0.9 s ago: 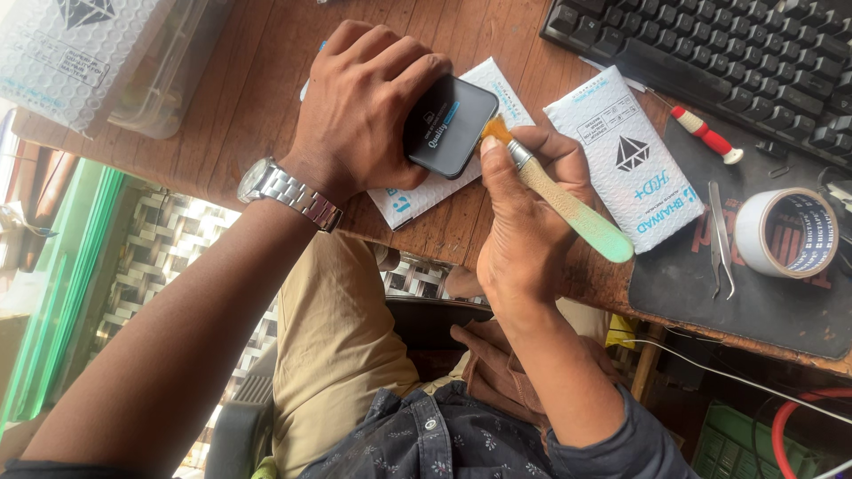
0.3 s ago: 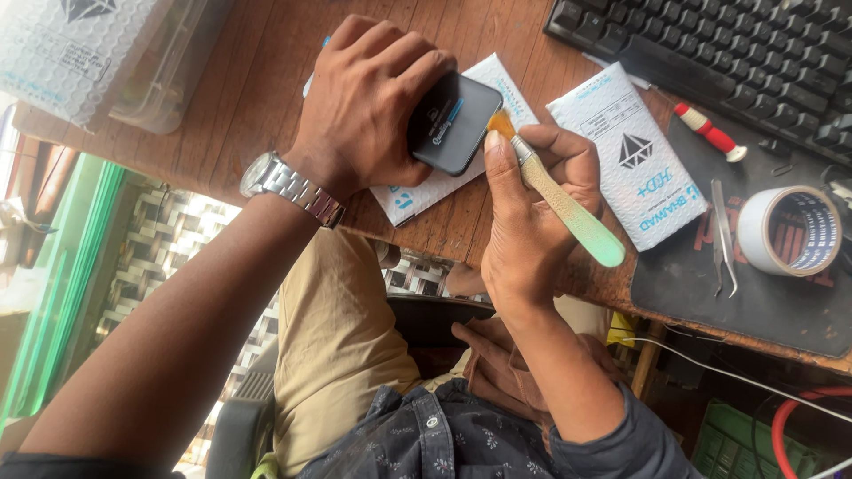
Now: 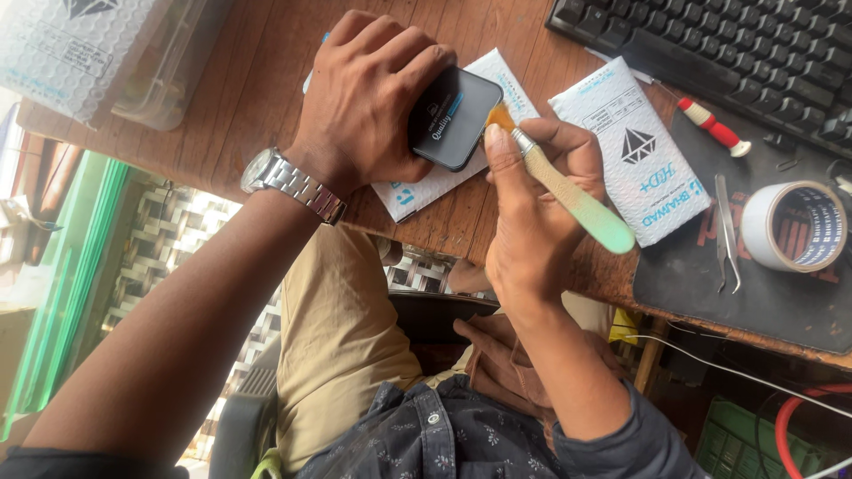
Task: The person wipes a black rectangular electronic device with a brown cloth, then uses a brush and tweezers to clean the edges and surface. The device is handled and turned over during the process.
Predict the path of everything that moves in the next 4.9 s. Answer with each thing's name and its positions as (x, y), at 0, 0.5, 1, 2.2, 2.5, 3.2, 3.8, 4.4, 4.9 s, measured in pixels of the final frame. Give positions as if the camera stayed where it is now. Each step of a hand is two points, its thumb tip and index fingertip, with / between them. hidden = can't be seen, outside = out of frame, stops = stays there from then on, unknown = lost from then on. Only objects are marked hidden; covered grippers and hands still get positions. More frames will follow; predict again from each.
small brush with green-tipped wooden handle: (562, 184) (560, 185) (559, 190) (603, 159) (581, 165) (572, 155) (583, 146) (592, 145) (577, 142)
right hand: (495, 148)/(521, 141) (490, 146)/(515, 140) (495, 150)/(516, 141) (517, 145)/(526, 124) (494, 159)/(505, 136) (485, 143)/(489, 128) (489, 147)/(492, 127) (528, 143)/(527, 128) (497, 141)/(498, 128)

